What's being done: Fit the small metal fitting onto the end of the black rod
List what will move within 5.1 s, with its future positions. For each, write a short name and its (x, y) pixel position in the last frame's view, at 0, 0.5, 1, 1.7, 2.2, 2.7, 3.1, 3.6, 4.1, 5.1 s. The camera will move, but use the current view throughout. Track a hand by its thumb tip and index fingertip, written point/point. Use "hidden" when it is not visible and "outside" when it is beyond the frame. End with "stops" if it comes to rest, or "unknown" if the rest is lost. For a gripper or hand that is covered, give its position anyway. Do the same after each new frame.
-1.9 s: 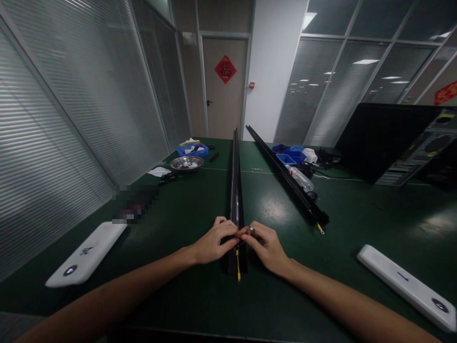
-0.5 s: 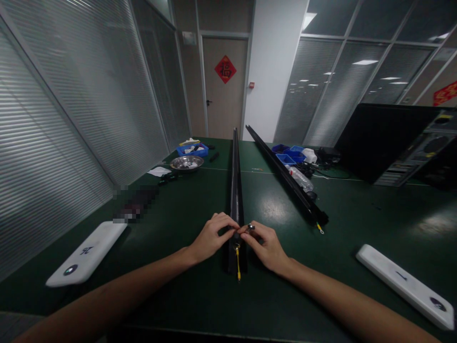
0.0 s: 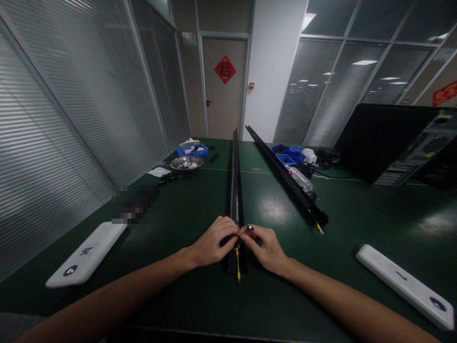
right hand: (242, 236)/(239, 240) (243, 238)/(239, 241) (245, 235)/(236, 236) (247, 234)/(239, 237) (247, 235)/(238, 235) (246, 232)/(242, 237) (245, 233)/(241, 236) (246, 232)/(242, 238) (244, 234)/(239, 233) (247, 231)/(243, 229)

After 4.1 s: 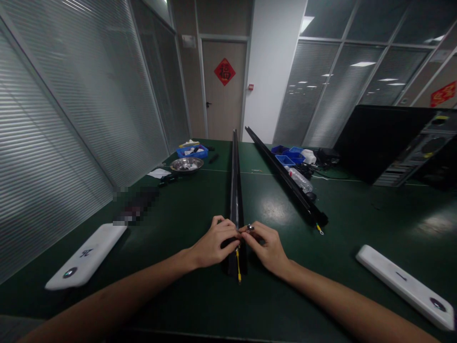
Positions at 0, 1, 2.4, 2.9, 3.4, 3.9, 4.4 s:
right hand: (244, 235)/(239, 234) (247, 232)/(243, 231) (247, 233)/(243, 232) (251, 229)/(245, 226) stops

